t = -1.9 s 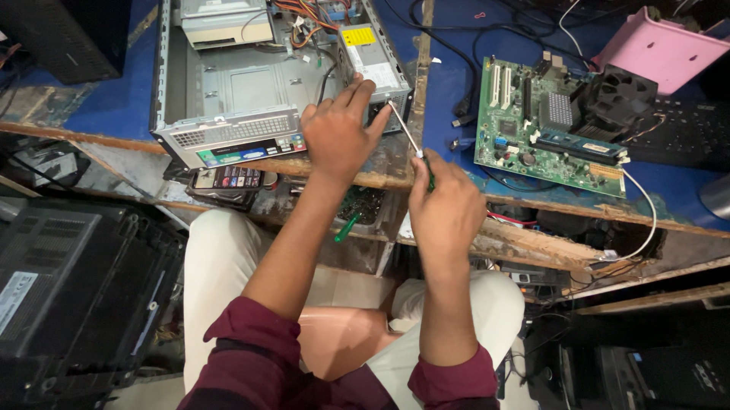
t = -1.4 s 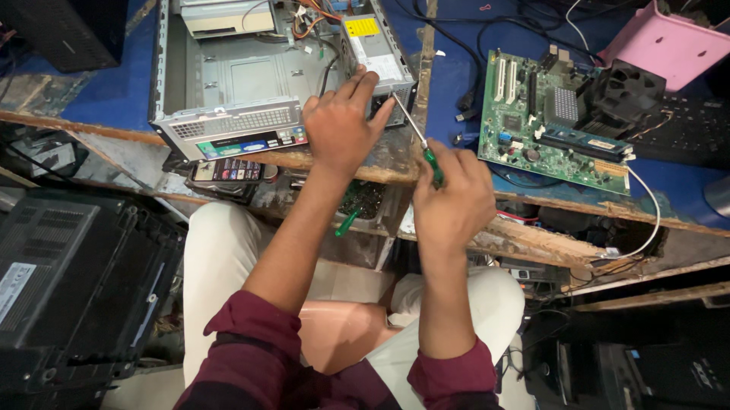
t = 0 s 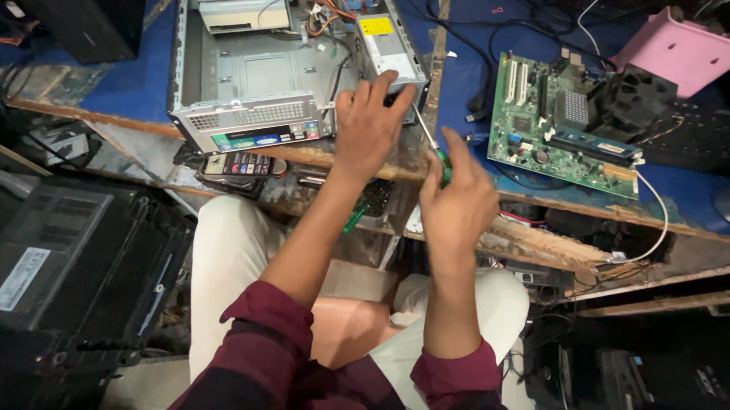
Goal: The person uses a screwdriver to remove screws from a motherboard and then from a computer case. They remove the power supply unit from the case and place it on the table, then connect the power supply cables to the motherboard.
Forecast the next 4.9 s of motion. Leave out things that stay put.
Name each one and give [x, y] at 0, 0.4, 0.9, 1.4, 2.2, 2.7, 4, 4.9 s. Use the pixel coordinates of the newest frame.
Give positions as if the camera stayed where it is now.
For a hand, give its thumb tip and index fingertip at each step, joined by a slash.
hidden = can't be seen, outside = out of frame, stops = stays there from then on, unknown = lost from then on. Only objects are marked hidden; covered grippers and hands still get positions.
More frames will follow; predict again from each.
green-handled screwdriver: [436, 147] [432, 148] [428, 150] [428, 149] [420, 158] [463, 170] [437, 161] [432, 166]
left hand: [399, 111]/[411, 83] [399, 109]/[408, 81] [397, 109]/[409, 83] [396, 111]/[408, 84] [387, 110]/[398, 82] [406, 121]/[406, 108] [404, 135]/[410, 102] [401, 137]/[407, 102]
right hand: [432, 153]/[453, 122] [431, 154]/[450, 124] [429, 157]/[448, 135] [429, 161]/[446, 134] [412, 165]/[428, 154] [454, 182]/[474, 164] [433, 172]/[445, 156] [429, 171]/[441, 164]

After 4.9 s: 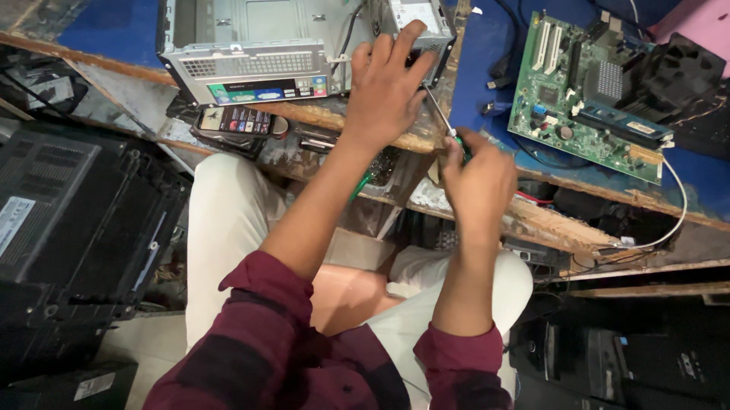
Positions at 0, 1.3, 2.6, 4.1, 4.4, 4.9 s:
green-handled screwdriver: [453, 133] [435, 140] [441, 136] [442, 135] [443, 133] [436, 134]
left hand: [420, 97]/[433, 56] [419, 91]/[431, 86] [419, 92]/[417, 86] [407, 104]/[423, 65] [406, 105]/[430, 73] [413, 92]/[423, 87]
right hand: [449, 139]/[462, 132] [429, 147]/[440, 135] [448, 156]/[448, 133] [435, 148]/[458, 136] [440, 147]/[452, 137] [430, 145]/[462, 129]

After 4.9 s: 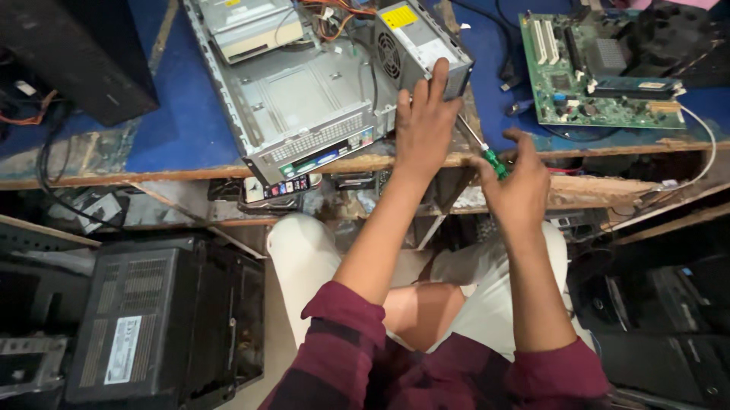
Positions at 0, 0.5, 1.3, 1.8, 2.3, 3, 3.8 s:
green-handled screwdriver: [484, 147] [483, 152] [480, 152] [484, 148] [482, 148] [486, 151] [495, 158]
left hand: [445, 116]/[451, 109] [443, 120]/[449, 114] [440, 116]/[455, 86] [437, 118]/[451, 88] [441, 116]/[454, 106] stops
right hand: [481, 158]/[505, 136] [485, 156]/[500, 136] [487, 153]/[487, 154] [478, 162]/[496, 142] [483, 154]/[501, 143] [487, 162]/[501, 151] [491, 170]/[510, 157]

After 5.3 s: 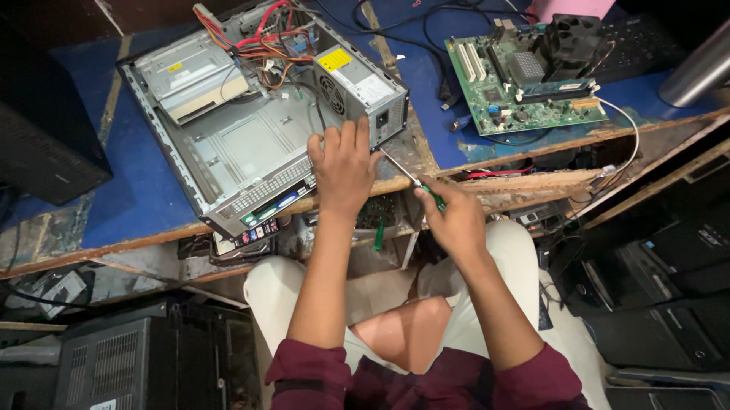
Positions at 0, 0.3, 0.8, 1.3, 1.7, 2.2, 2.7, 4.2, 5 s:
right hand: [420, 191]/[423, 177] [419, 189]/[424, 175] [422, 188]/[422, 175] [422, 191]/[420, 178] [421, 192]/[421, 179] [423, 190]/[416, 179] [429, 201]/[417, 176] [417, 190]/[430, 162] [419, 193]/[426, 167]

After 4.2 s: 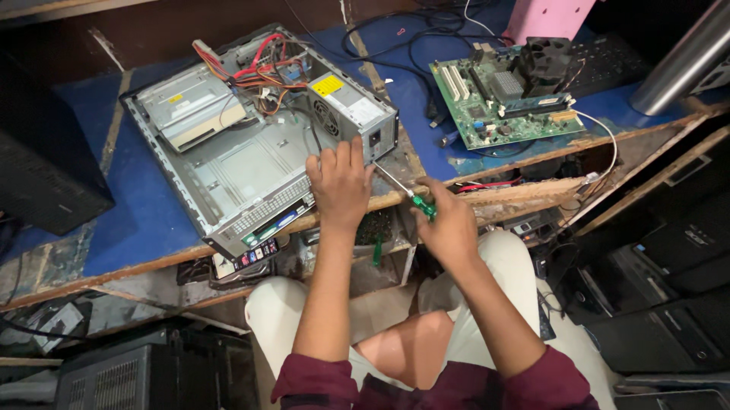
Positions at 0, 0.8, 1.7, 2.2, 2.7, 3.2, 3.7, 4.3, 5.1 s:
green-handled screwdriver: [411, 194] [410, 194] [412, 193] [412, 194] [454, 162] [445, 180] stops
left hand: [374, 168]/[356, 135] [374, 168]/[355, 136] [374, 168]/[354, 136] [372, 166]/[350, 135] [371, 168]/[361, 142] [385, 163]/[386, 150] [398, 156]/[400, 148] [400, 155]/[409, 138] [404, 166]/[420, 149]
right hand: [412, 202]/[422, 175] [414, 204]/[419, 179] [412, 205]/[419, 186] [411, 208]/[424, 192] [449, 176]/[460, 164] [442, 189]/[453, 180] stops

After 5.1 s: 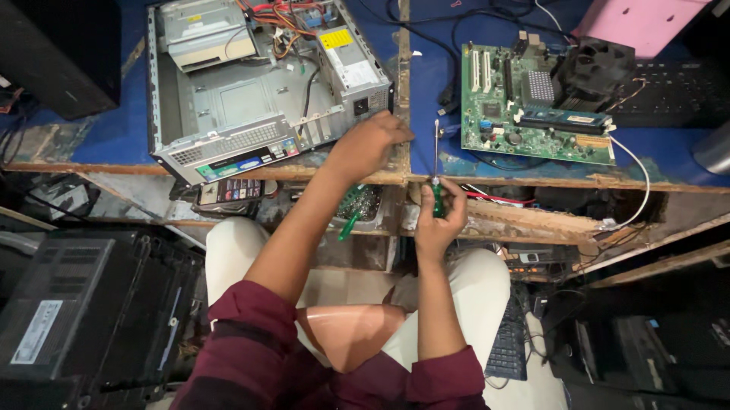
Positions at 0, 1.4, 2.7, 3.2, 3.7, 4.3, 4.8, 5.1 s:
green-handled screwdriver: [436, 180] [454, 178] [446, 183] [423, 187] [417, 190] [428, 185] [400, 170] [380, 156]
left hand: [389, 149]/[412, 136] [430, 155]/[438, 150] [307, 187]/[313, 171] [93, 166]/[91, 164] [103, 146]/[87, 132] [335, 124]/[315, 111] [344, 125]/[336, 115] [338, 124]/[333, 114]
right hand: [426, 187]/[440, 181] [443, 186]/[459, 180] [435, 189]/[450, 185] [414, 200]/[428, 193] [409, 200]/[422, 192] [421, 192]/[433, 184] [399, 181]/[407, 169] [379, 168]/[388, 155]

